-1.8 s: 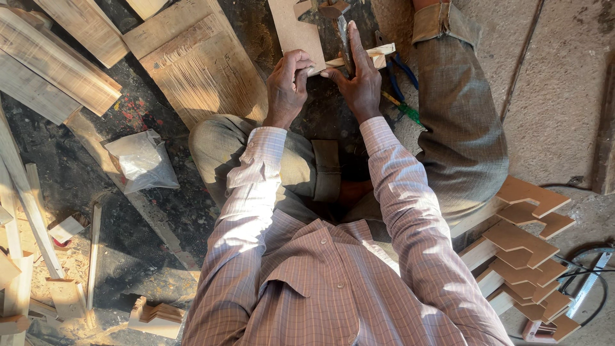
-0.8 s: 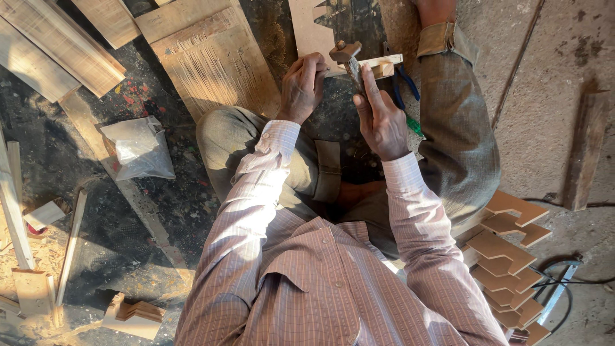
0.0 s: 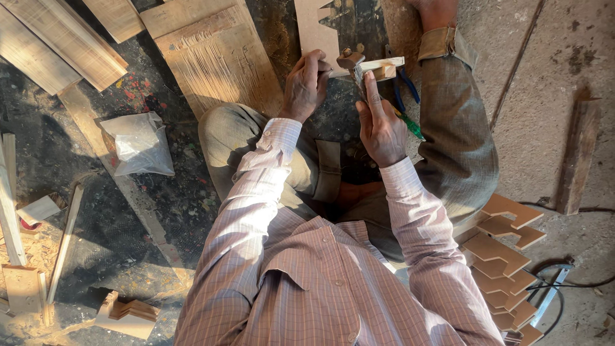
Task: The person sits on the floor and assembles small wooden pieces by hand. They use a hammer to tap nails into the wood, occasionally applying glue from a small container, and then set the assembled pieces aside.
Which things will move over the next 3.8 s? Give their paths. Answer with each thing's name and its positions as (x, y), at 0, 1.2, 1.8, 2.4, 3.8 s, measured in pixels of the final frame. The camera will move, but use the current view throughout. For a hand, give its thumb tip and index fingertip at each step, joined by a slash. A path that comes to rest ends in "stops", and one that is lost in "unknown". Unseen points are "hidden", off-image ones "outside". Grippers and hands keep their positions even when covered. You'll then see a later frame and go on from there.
hammer: (358, 75) (361, 69) (347, 77) (361, 33) (368, 55)
left hand: (327, 71)/(322, 57) (325, 71)/(323, 58) (326, 68)/(320, 54) (318, 54)/(303, 31) (329, 41)/(319, 29)
right hand: (358, 103)/(370, 74) (361, 98)/(375, 69) (354, 100)/(364, 71) (336, 76)/(377, 32) (366, 85)/(385, 54)

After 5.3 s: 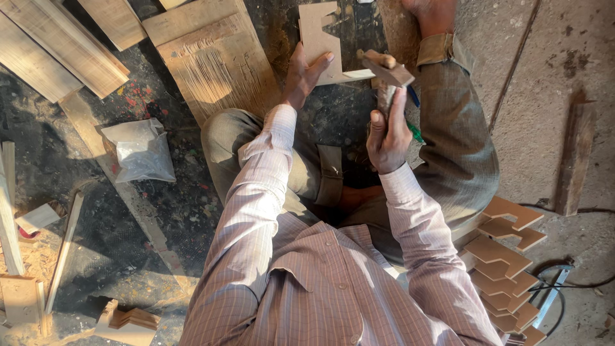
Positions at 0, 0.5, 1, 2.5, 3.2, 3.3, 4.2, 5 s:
hammer: (386, 85) (344, 87) (359, 82) (355, 126) hidden hidden hidden hidden
wooden assembly with notched side panels: (336, 65) (337, 63) (334, 67) (333, 63) (367, 126) (372, 133) (388, 182) (382, 219)
left hand: (330, 58)/(320, 44) (329, 57)/(322, 44) (329, 58)/(320, 46) (312, 52)/(309, 47) (308, 175)/(325, 165) (310, 186)/(328, 175) (334, 277)/(349, 262) (369, 329)/(369, 298)
right hand: (371, 108)/(397, 83) (351, 110)/(361, 81) (354, 110)/(368, 81) (359, 142)/(383, 114) (317, 234)/(421, 188) (337, 245)/(428, 199) (390, 313)/(423, 260) outside/(446, 289)

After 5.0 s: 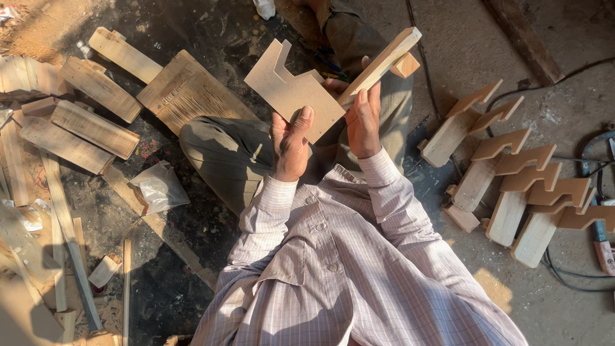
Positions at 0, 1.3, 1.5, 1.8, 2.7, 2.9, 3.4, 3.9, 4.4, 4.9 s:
wooden assembly with notched side panels: (332, 88) (436, 92) (435, 87) (432, 86) (444, 32) stops
pale wooden plank with cross block: (126, 55) (126, 55) (126, 55) (126, 55) (126, 55) (96, 8) (103, 3) (165, 11) (246, 38) (259, 41)
left hand: (307, 113)/(300, 96) (330, 96)/(324, 85) (309, 100)/(304, 92) (281, 102)/(278, 96) (119, 28)/(98, 34) (111, 4)/(86, 20) outside/(79, 1) (161, 11)/outside (212, 31)/(193, 22) (238, 47)/(214, 31)
right hand: (360, 94)/(366, 60) (436, 118)/(431, 112) (436, 106)/(427, 99) (418, 108)/(397, 108) (296, 34)/(302, 13) (279, 41)/(285, 25) (279, 39)/(285, 26) (238, 16)/(234, 26) (265, 19)/(266, 11) (274, 14)/outside

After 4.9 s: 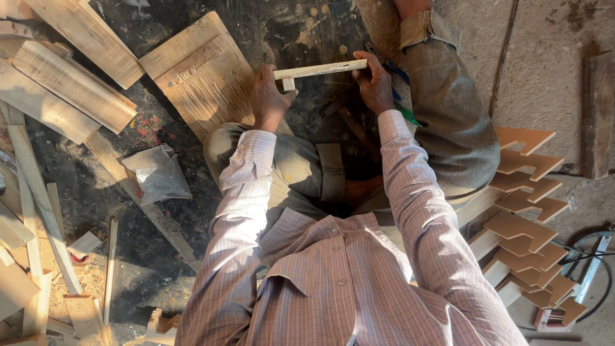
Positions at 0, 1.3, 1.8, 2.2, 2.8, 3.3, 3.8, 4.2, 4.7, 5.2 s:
left hand: (297, 91)/(274, 67) (293, 79)/(280, 50) (294, 80)/(281, 51) (294, 83)/(281, 56) (292, 87)/(280, 61) stops
right hand: (353, 70)/(356, 49) outside outside outside (343, 89)/(339, 53) (351, 89)/(353, 52) (353, 91)/(368, 53) (342, 96)/(362, 52) (329, 102)/(342, 59) (340, 95)/(363, 52)

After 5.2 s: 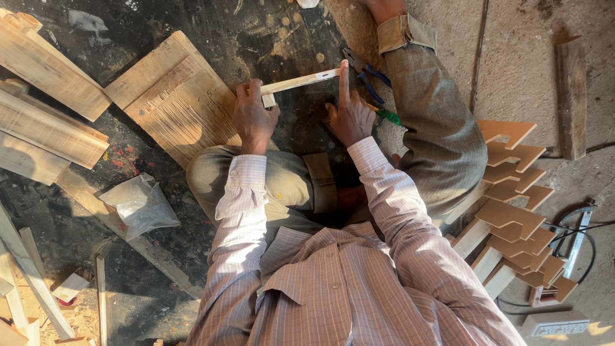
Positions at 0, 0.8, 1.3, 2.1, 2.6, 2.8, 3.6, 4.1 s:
small white glue container: (308, 3) (308, 3) (308, 3) (308, 3) (308, 3) (308, 3) outside outside
right hand: (327, 108)/(348, 65) (328, 103)/(345, 63) (336, 107)/(352, 75) (327, 103)/(335, 76) (338, 92)/(354, 60) (330, 102)/(327, 75) outside outside

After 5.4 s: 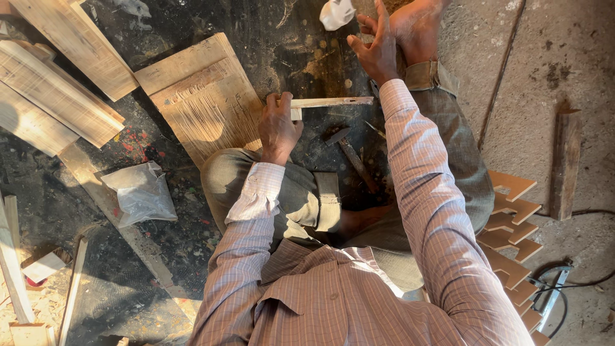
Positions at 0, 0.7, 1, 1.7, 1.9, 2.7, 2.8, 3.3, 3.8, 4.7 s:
pale wooden plank with cross block: hidden (330, 106) (317, 116) (325, 128) (326, 122) (330, 121) (330, 121) (332, 122) (363, 116) (307, 103)
notched brown MDF panel: hidden hidden hidden outside outside (173, 184) (196, 156) (189, 144) (346, 93) (374, 77)
notched brown MDF panel: hidden hidden hidden hidden hidden hidden hidden (170, 101) (201, 137) (201, 137)
left hand: (299, 120)/(290, 96) (298, 122)/(289, 93) (283, 149)/(258, 128) outside outside (199, 199)/(165, 193) (213, 175)/(183, 162) (179, 161)/(180, 154) (337, 108)/(333, 77) (362, 83)/(366, 60)
right hand: (344, 31)/outside (357, 107)/(388, 72) (360, 113)/(384, 80) (368, 133)/(369, 107) (369, 130)/(373, 101) (366, 126)/(384, 94) (365, 125)/(383, 94) (363, 124)/(388, 90) (372, 116)/(406, 85) (387, 106)/(425, 92)

